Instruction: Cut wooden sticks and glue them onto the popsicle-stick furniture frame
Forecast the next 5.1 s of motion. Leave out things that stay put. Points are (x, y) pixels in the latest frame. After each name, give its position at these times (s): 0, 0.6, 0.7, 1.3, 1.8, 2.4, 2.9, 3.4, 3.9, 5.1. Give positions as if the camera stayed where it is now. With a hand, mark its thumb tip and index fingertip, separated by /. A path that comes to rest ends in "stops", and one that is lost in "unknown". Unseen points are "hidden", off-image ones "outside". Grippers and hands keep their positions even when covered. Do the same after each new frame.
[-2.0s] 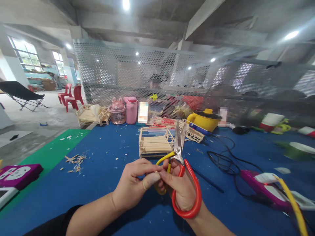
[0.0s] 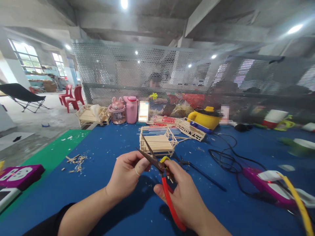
short wooden stick piece: (149, 161) (150, 156) (148, 157) (153, 164) (150, 163) (152, 159) (151, 159) (150, 165) (150, 166) (154, 167)
left hand: (150, 158)/(151, 163) (150, 155)/(151, 161) (150, 156)/(151, 163) (153, 161)/(154, 172) (152, 161)/(153, 163) (151, 160)/(154, 163) (152, 160)/(149, 160) (152, 164)/(151, 162) (150, 163)/(149, 166) (154, 165)/(155, 169)
right hand: (153, 184)/(158, 169) (154, 181)/(160, 174) (154, 184)/(159, 172) (153, 186)/(160, 177) (154, 185)/(160, 166) (154, 182)/(162, 181) (157, 183)/(159, 167) (154, 186)/(160, 168) (154, 187)/(161, 175) (156, 188)/(160, 176)

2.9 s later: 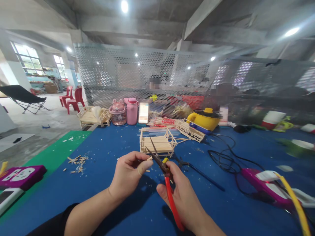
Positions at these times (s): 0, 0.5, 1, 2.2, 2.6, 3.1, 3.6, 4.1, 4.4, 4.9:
red and yellow handled scissors: (166, 172) (163, 173) (164, 175) (165, 175) (177, 158) (176, 156) (173, 159) (209, 160) (207, 164) (197, 156)
short wooden stick piece: (151, 159) (150, 165) (150, 165) (154, 167) (159, 170) (156, 166) (155, 162) (162, 174) (166, 182) (152, 159)
left hand: (151, 160)/(149, 160) (152, 164)/(151, 162) (150, 163)/(149, 166) (154, 165)/(154, 168) (157, 172)/(160, 172) (159, 167)/(158, 165) (157, 161)/(157, 163) (165, 171)/(161, 183) (168, 182)/(165, 193) (155, 158)/(155, 167)
right hand: (157, 182)/(159, 167) (154, 185)/(160, 168) (154, 186)/(160, 175) (156, 187)/(160, 176) (158, 164)/(165, 164) (159, 163)/(163, 160) (157, 159)/(162, 159) (194, 160)/(201, 169) (206, 166)/(214, 169) (153, 161)/(150, 161)

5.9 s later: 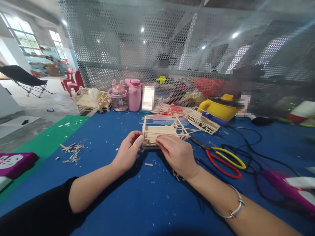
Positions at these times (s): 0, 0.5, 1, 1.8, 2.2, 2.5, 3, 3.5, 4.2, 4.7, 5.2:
popsicle-stick furniture frame: (161, 133) (161, 133) (161, 133) (164, 134) (163, 135) (164, 137) (164, 138) (165, 139) (168, 138) stops
short wooden stick piece: (155, 141) (150, 141) (151, 141) (155, 144) (156, 145) (158, 146) (160, 140) (163, 141) stops
left hand: (144, 135)/(145, 136) (147, 145)/(144, 139) (148, 145)/(143, 141) (152, 149)/(144, 144) (153, 152)/(146, 145) (145, 129)/(144, 125) (161, 133)/(164, 125) (163, 140)/(168, 127) (163, 137)/(168, 128) (163, 139)/(168, 130) (163, 139)/(169, 130)
right hand: (158, 142)/(155, 142) (158, 143)/(154, 141) (158, 143)/(153, 140) (159, 145)/(156, 145) (162, 146)/(158, 145) (161, 145)/(163, 147) (163, 141)/(168, 145) (164, 141)/(168, 146) (166, 143)/(169, 146) (169, 150)/(160, 148) (169, 148)/(163, 145)

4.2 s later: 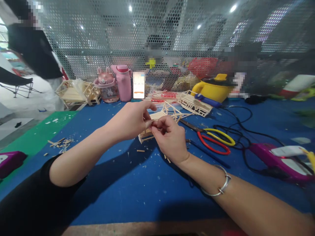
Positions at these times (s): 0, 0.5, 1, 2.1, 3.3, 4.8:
popsicle-stick furniture frame: (156, 122) (157, 122) (156, 123) (155, 124) (157, 124) (157, 129)
short wooden stick piece: (152, 125) (151, 129) (153, 127) (149, 126) (152, 129) (192, 133)
left hand: (150, 121)/(156, 112) (151, 123)/(156, 113) (151, 123)/(157, 114) (147, 121)/(155, 106) (149, 124)/(155, 113) (143, 128)/(146, 117)
right hand: (155, 127)/(157, 129) (158, 134)/(149, 133) (159, 131)/(153, 130) (151, 128)/(147, 130) (157, 131)/(153, 133) (192, 132)/(200, 135)

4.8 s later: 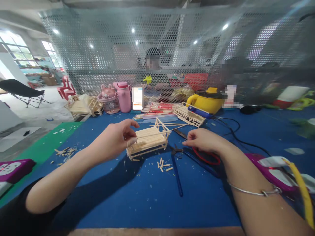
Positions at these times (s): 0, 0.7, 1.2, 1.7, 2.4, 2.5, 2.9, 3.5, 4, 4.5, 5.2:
red and yellow handled scissors: (194, 143) (194, 143) (194, 143) (194, 143) (194, 143) (194, 143) (196, 144) (204, 172) (176, 165) (180, 170) (171, 184)
short wooden stick piece: (183, 143) (169, 133) (143, 139) (144, 140) (152, 173) (155, 176) (152, 176) (165, 180) (151, 173) (149, 174) (147, 176)
left hand: (136, 139)/(139, 130) (132, 136)/(134, 128) (142, 136)/(146, 130) (134, 129)/(139, 122) (151, 175)/(148, 180) (153, 179)/(148, 186) (153, 177)/(151, 182) (164, 182)/(161, 180) (152, 180)/(157, 183) (150, 176)/(149, 171) (150, 177)/(154, 173)
right hand: (183, 143)/(191, 145) (175, 131)/(168, 125) (146, 142)/(144, 142) (142, 139)/(143, 141) (154, 175)/(152, 178) (155, 180)/(153, 184) (201, 155)/(196, 143) (191, 173)/(194, 164) (154, 170)/(161, 168) (163, 184)/(168, 161) (156, 208)/(161, 178)

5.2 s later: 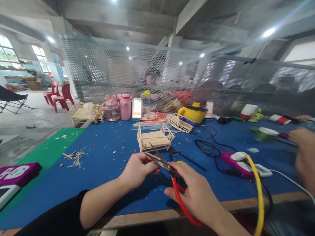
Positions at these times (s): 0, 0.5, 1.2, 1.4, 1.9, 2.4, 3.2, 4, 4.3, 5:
red and yellow handled scissors: (173, 174) (174, 175) (179, 175) (178, 169) (174, 160) (171, 154) (165, 148) (154, 156) (154, 157) (209, 156)
short wooden stick piece: (158, 165) (160, 168) (162, 164) (161, 162) (160, 163) (157, 160) (151, 146) (147, 142) (145, 142) (160, 165)
left hand: (163, 163)/(162, 163) (163, 166)/(161, 166) (165, 166)/(160, 166) (162, 161)/(161, 157) (161, 164)/(158, 162) (159, 162)/(158, 162) (147, 146)/(149, 147) (147, 143)/(146, 146) (146, 143)/(145, 147) (159, 165)/(159, 168)
right hand: (165, 189)/(166, 168) (167, 193)/(166, 167) (172, 181)/(170, 171) (170, 174)/(170, 164) (161, 159)/(165, 152) (158, 153)/(162, 146) (155, 146)/(156, 140) (149, 165)/(142, 147) (149, 168)/(144, 146) (212, 158)/(206, 150)

